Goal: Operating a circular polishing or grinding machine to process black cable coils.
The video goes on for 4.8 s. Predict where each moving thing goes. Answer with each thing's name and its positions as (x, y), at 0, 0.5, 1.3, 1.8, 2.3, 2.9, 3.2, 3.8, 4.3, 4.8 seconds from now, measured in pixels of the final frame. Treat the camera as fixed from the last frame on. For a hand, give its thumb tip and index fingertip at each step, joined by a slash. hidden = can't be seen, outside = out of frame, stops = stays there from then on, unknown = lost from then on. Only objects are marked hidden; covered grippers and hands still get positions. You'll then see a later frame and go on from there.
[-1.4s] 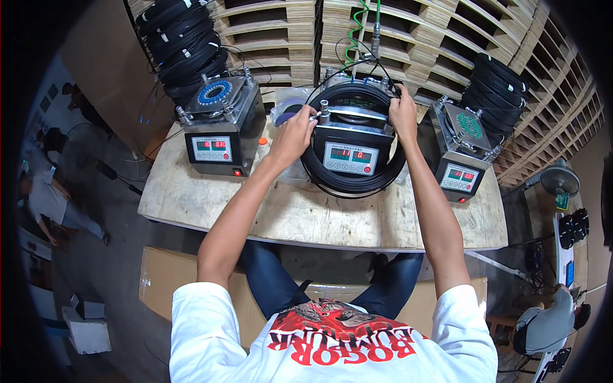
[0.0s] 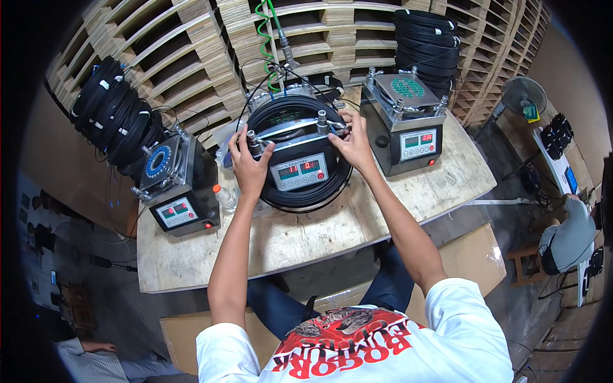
left hand: (274, 145)/(245, 126) (276, 145)/(245, 128) (280, 146)/(249, 129) (277, 148)/(247, 131) (269, 143)/(249, 129) (274, 104)/(273, 97) (274, 103)/(273, 99) (241, 105)/(244, 106) (216, 165)/(222, 147) (241, 169)/(240, 156)
right hand: (334, 127)/(343, 118) (319, 136)/(326, 133) (302, 84)/(301, 82) (289, 102)/(290, 95) (301, 80)/(305, 79) (321, 82)/(324, 85) (321, 82)/(324, 84) (327, 80)/(325, 73) (347, 103)/(342, 93) (339, 112)/(326, 98)

